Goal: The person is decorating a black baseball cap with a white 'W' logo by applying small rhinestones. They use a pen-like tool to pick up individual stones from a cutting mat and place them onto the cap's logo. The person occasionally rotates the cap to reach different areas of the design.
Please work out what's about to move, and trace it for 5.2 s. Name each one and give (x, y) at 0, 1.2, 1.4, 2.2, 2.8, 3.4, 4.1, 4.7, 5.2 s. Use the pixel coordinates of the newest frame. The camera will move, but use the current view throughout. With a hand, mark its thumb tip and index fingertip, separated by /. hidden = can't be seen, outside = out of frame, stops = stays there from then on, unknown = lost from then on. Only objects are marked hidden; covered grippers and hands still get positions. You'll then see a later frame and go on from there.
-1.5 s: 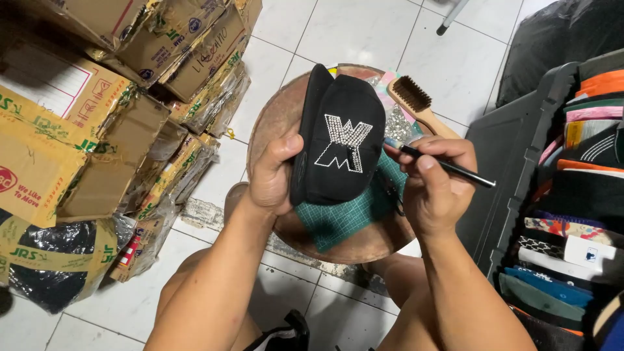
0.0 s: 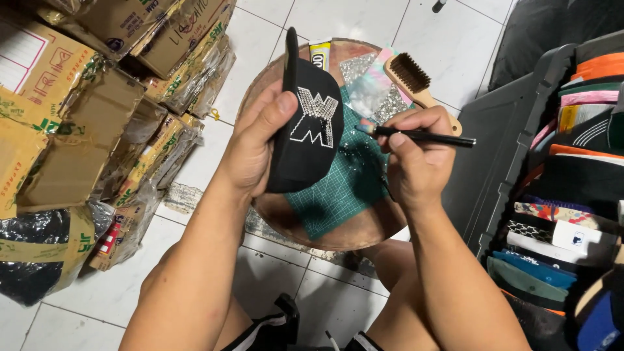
black baseball cap with rhinestone logo: (308, 122) (318, 128) (319, 128) (297, 112) (290, 110) (287, 109) (290, 111) (296, 116) (296, 117)
black rhinestone picker pen with blue tip: (419, 136) (395, 143) (393, 143) (436, 122) (405, 130) (386, 134) (378, 138) (403, 131) (379, 138)
left hand: (289, 101)/(302, 81) (311, 112)/(320, 86) (311, 112)/(320, 86) (273, 98)/(295, 66) (263, 88)/(290, 65) (259, 87)/(288, 66) (263, 89)/(285, 64) (275, 94)/(296, 67) (275, 94)/(297, 67)
right hand: (394, 131)/(404, 126) (368, 138)/(377, 137) (368, 138)/(377, 137) (416, 127)/(419, 118) (398, 133)/(397, 130) (378, 136)/(375, 133) (370, 143)/(365, 141) (391, 136)/(388, 134) (369, 141)/(364, 141)

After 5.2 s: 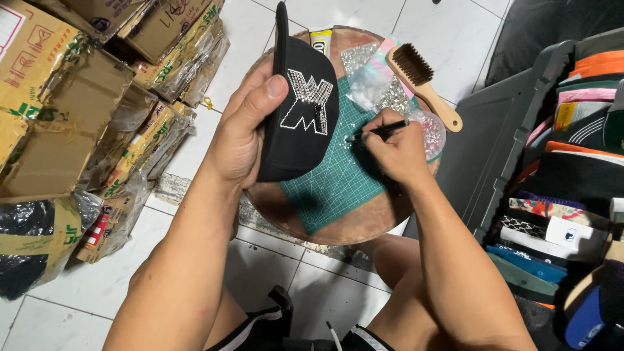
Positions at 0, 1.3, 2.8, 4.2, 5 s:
black baseball cap with rhinestone logo: (299, 107) (329, 130) (332, 131) (332, 130) (337, 126)
black rhinestone picker pen with blue tip: (379, 131) (426, 130) (408, 144) (409, 144) (414, 145)
left hand: (279, 83)/(301, 54) (319, 111)/(332, 87) (328, 112)/(338, 89) (328, 113)/(338, 89) (329, 121)/(343, 84)
right hand: (369, 134)/(364, 134) (410, 132)/(412, 128) (387, 135)/(394, 135) (385, 138)/(394, 137) (388, 140)/(397, 139)

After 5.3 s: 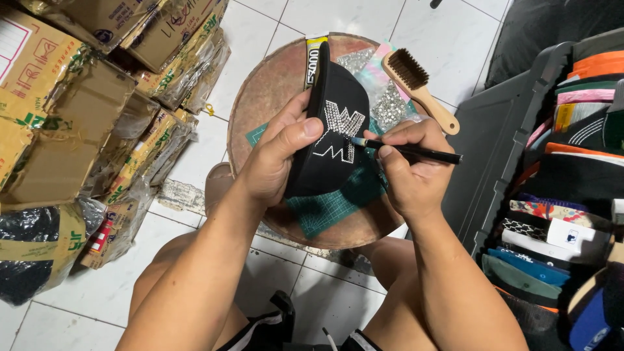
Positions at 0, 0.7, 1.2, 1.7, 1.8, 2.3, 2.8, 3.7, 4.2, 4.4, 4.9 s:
black baseball cap with rhinestone logo: (331, 131) (334, 122) (286, 97) (283, 97) (284, 97) (288, 100) (292, 102) (331, 133) stops
black rhinestone picker pen with blue tip: (405, 149) (432, 139) (414, 125) (385, 133) (376, 137) (370, 140) (394, 129) (415, 136) (409, 138) stops
left hand: (321, 126)/(337, 89) (312, 135)/(334, 88) (248, 88)/(280, 61) (250, 90)/(280, 60) (250, 90)/(280, 60) (256, 94)/(284, 59) (263, 96)/(288, 56) (327, 130)/(337, 96) stops
right hand: (380, 144)/(387, 144) (412, 134)/(418, 133) (401, 130)/(399, 125) (375, 137)/(374, 134) (367, 139)/(366, 139) (361, 144)/(357, 141) (388, 134)/(383, 132) (395, 133)/(400, 131) (386, 134)/(393, 132) (385, 133)/(391, 132) (389, 133)/(396, 133)

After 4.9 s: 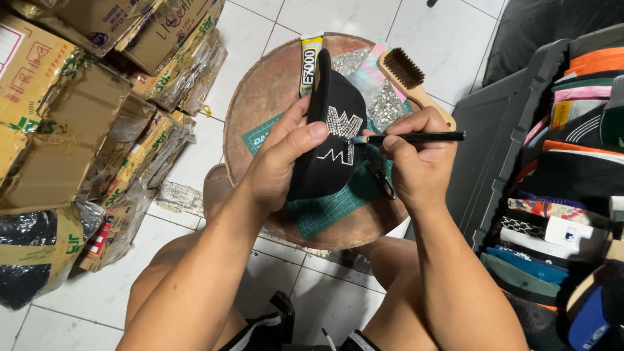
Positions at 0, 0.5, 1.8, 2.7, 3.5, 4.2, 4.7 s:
black baseball cap with rhinestone logo: (328, 133) (327, 133) (330, 132) (336, 122) (301, 89) (262, 67) (258, 71)
black rhinestone picker pen with blue tip: (407, 138) (404, 140) (409, 141) (406, 118) (461, 128) (339, 197) (336, 198)
left hand: (322, 131)/(332, 96) (322, 131)/(332, 96) (321, 130)/(334, 94) (322, 135)/(338, 84) (257, 110)/(269, 52) (230, 118)/(238, 61) (253, 139)/(245, 69)
right hand: (385, 132)/(392, 132) (380, 136)/(389, 135) (387, 137)/(396, 135) (355, 131)/(390, 100) (448, 116)/(453, 114) (332, 192)/(325, 189) (317, 199)/(322, 189)

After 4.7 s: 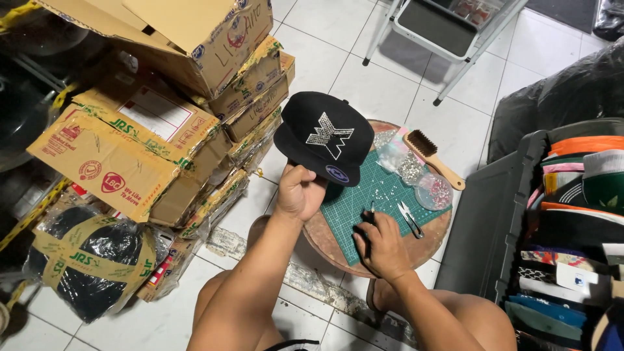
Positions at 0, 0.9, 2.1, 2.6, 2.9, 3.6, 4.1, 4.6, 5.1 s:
black baseball cap with rhinestone logo: (325, 137) (332, 132) (349, 134) (325, 130) (331, 127) (319, 124) (317, 126) (318, 126) (307, 130)
black rhinestone picker pen with blue tip: (370, 232) (370, 227) (373, 228) (425, 200) (464, 183) (413, 185) (428, 187) (401, 190) (405, 180)
left hand: (317, 178)/(315, 135) (311, 179)/(327, 140) (316, 177)/(335, 139) (287, 144)/(306, 123) (293, 132)/(314, 114) (278, 130)/(300, 105) (275, 130)/(298, 104) (276, 128)/(299, 103) (263, 133)/(285, 105)
right hand: (354, 233)/(359, 224) (356, 231)/(361, 220) (356, 235)/(364, 218) (416, 195)/(418, 193) (461, 173)/(450, 166) (398, 189)/(394, 188) (413, 187)/(408, 184) (387, 193)/(382, 193) (391, 182)/(387, 181)

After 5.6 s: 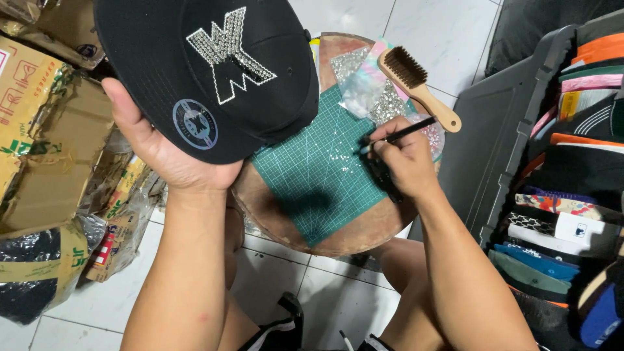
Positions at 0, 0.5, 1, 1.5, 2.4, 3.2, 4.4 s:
black baseball cap with rhinestone logo: (209, 65) (213, 68) (214, 69) (236, 71) (325, 127) (321, 123) (274, 98)
black rhinestone picker pen with blue tip: (398, 135) (382, 152) (379, 152) (416, 131) (439, 141) (448, 137) (396, 139)
left hand: (108, 85)/(158, 17) (111, 84)/(163, 18) (115, 84)/(166, 19) (168, 99)/(205, 46) (305, 145)/(312, 88) (300, 145)/(309, 88) (259, 128)/(266, 70)
right hand: (379, 143)/(375, 139) (362, 155)/(362, 155) (362, 155)/(360, 155) (400, 136)/(404, 135) (429, 140)/(422, 130) (428, 130)/(427, 122) (380, 144)/(379, 138)

